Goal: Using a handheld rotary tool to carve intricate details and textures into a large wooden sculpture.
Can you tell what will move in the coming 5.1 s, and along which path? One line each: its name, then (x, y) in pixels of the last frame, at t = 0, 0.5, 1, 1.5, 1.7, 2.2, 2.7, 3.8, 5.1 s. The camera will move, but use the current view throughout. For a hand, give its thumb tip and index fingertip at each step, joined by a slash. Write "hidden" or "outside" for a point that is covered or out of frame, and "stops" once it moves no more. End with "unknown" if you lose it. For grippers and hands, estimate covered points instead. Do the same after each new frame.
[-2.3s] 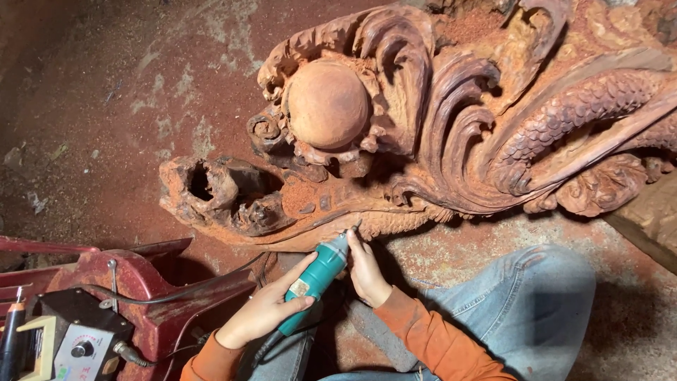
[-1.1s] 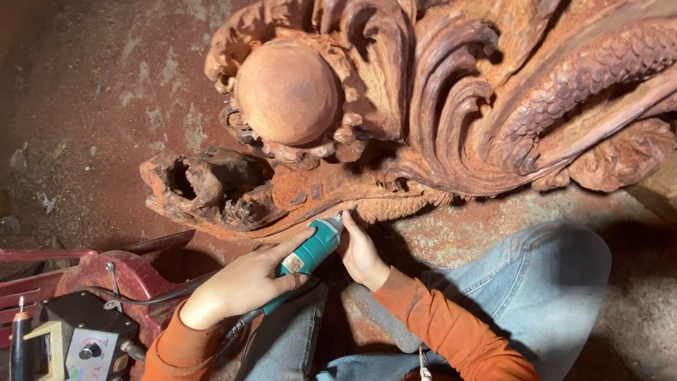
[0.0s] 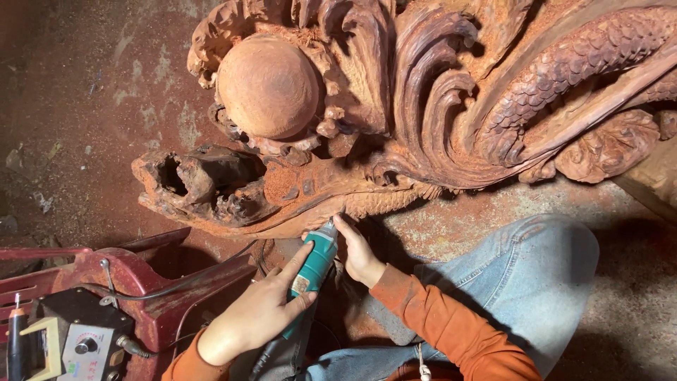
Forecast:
teal rotary carving tool: (312, 271) (316, 277) (321, 279) (323, 278) (320, 279) (306, 273) (306, 273) (330, 268) (335, 267)
left hand: (310, 293)/(309, 241) (318, 301)/(315, 248) (326, 304)/(319, 250) (327, 303)/(320, 251) (323, 307)/(317, 252) (301, 303)/(306, 249) (299, 301)/(305, 247) (329, 300)/(326, 244) (327, 303)/(332, 246)
right hand: (339, 219)/(328, 216) (340, 222)/(321, 228) (342, 223)/(323, 233) (344, 224)/(323, 227) (343, 224)/(320, 231) (343, 224)/(326, 229) (344, 223)/(328, 227) (367, 219)/(351, 228) (372, 221)/(355, 234)

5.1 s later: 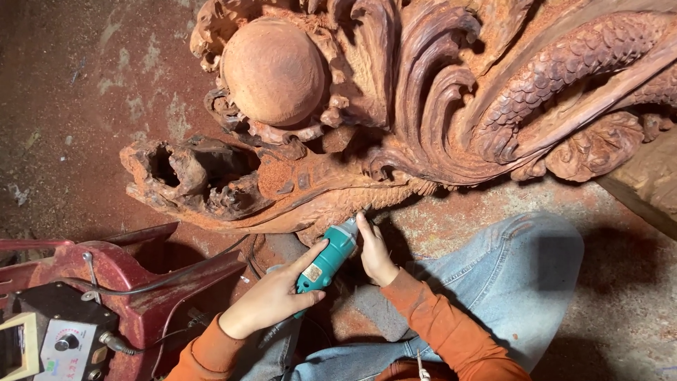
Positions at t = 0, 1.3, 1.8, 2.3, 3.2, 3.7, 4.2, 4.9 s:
teal rotary carving tool: (327, 261) (334, 267) (332, 271) (323, 271) (341, 280) (344, 283) (346, 284) (349, 285)
left hand: (318, 296)/(324, 240) (332, 306)/(331, 248) (329, 309)/(329, 251) (317, 308)/(319, 249) (340, 319)/(332, 266) (346, 320)/(335, 268) (351, 323)/(338, 267) (354, 323)/(338, 265)

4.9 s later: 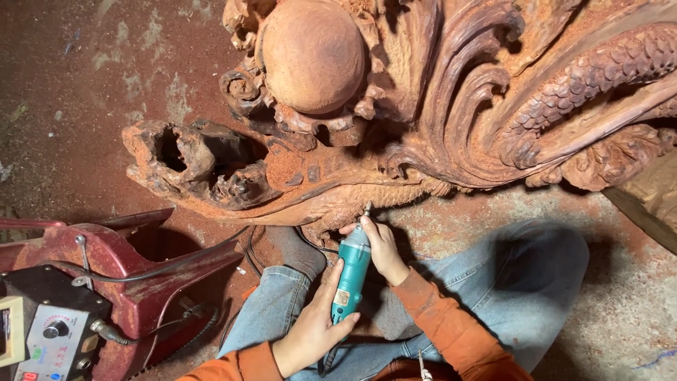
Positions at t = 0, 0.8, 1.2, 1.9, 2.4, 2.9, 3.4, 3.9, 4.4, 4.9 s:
teal rotary carving tool: (350, 279) (345, 277) (330, 274) (310, 263) (316, 267) (324, 273) (325, 274) (324, 272) (324, 275) (330, 279)
left hand: (355, 318)/(340, 259) (349, 315)/(336, 259) (316, 320)/(325, 251) (290, 307)/(306, 244) (308, 311)/(309, 249) (317, 318)/(321, 251) (325, 318)/(319, 253) (324, 315)/(318, 251) (326, 318)/(317, 253) (333, 322)/(321, 256)
right hand: (365, 218)/(343, 233) (364, 218)/(347, 234) (358, 224)/(339, 239) (351, 220)/(337, 233) (349, 217)/(333, 234) (353, 220)/(325, 232) (348, 217)/(323, 235) (348, 215)/(339, 236) (346, 217)/(334, 237) (347, 219)/(325, 238)

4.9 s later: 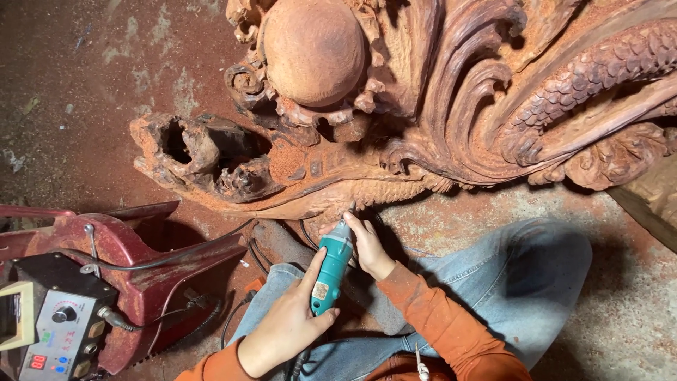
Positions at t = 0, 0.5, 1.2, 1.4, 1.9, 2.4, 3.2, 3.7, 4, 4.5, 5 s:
teal rotary carving tool: (331, 272) (334, 271) (334, 270) (330, 268) (327, 267) (347, 278) (355, 282) (357, 279) (356, 280) (339, 276) (331, 277)
left hand: (333, 314)/(323, 249) (337, 314)/(328, 248) (331, 314)/(328, 249) (328, 311)/(325, 246) (323, 311)/(320, 245) (357, 327)/(335, 256) (373, 329)/(341, 257) (375, 329)/(341, 256) (367, 332)/(344, 256) (334, 328)/(332, 255) (321, 328)/(327, 254)

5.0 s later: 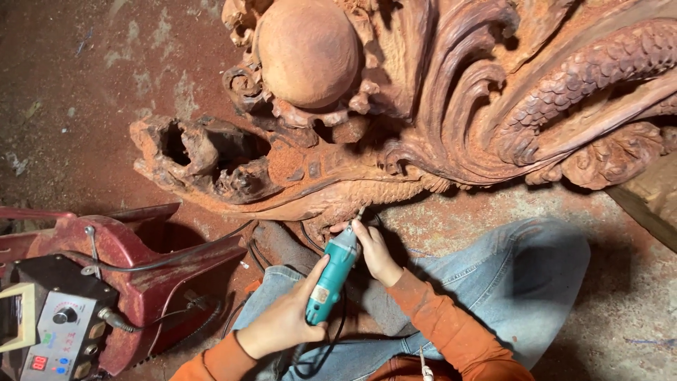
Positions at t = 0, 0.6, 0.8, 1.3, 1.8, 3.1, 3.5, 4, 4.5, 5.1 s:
teal rotary carving tool: (331, 277) (319, 267) (308, 254) (307, 247) (321, 244) (311, 236) (315, 234) (319, 234) (321, 236) (315, 237)
left hand: (320, 328)/(327, 255) (296, 314)/(315, 242) (284, 299)/(302, 236) (293, 291)/(302, 228) (302, 290)/(310, 229) (294, 282)/(305, 216) (298, 277)/(308, 211) (305, 280)/(310, 210) (312, 282)/(314, 212) (298, 285)/(311, 216)
right hand: (357, 221)/(334, 231) (355, 218)/(338, 232) (346, 212)/(332, 226) (342, 199)/(342, 222) (356, 201)/(341, 211) (346, 190)/(330, 195) (349, 187)/(331, 194) (345, 190)/(330, 194) (346, 191)/(323, 196) (348, 193)/(330, 196)

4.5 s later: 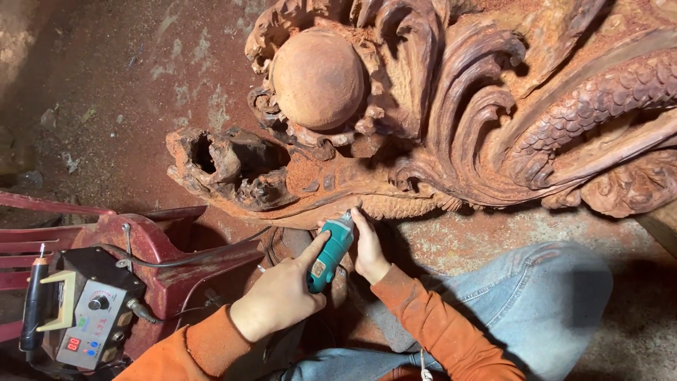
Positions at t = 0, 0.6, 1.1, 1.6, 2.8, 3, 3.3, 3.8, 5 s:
teal rotary carving tool: (330, 254) (324, 254) (321, 258) (319, 260) (318, 260) (319, 260) (320, 256) (315, 260) (318, 252)
left hand: (318, 300)/(323, 231) (306, 301)/(320, 234) (301, 300)/(315, 237) (297, 301)/(314, 239) (308, 302)/(311, 242) (305, 300)/(312, 240) (305, 298)/(314, 236) (294, 301)/(311, 237) (298, 293)/(318, 227)
right hand: (356, 210)/(334, 214) (358, 212)/(341, 213) (359, 216)/(343, 217) (361, 219)/(346, 228) (349, 212)/(340, 231) (352, 211)/(340, 226) (356, 211)/(340, 216) (352, 217)/(335, 222) (354, 213)/(340, 220)

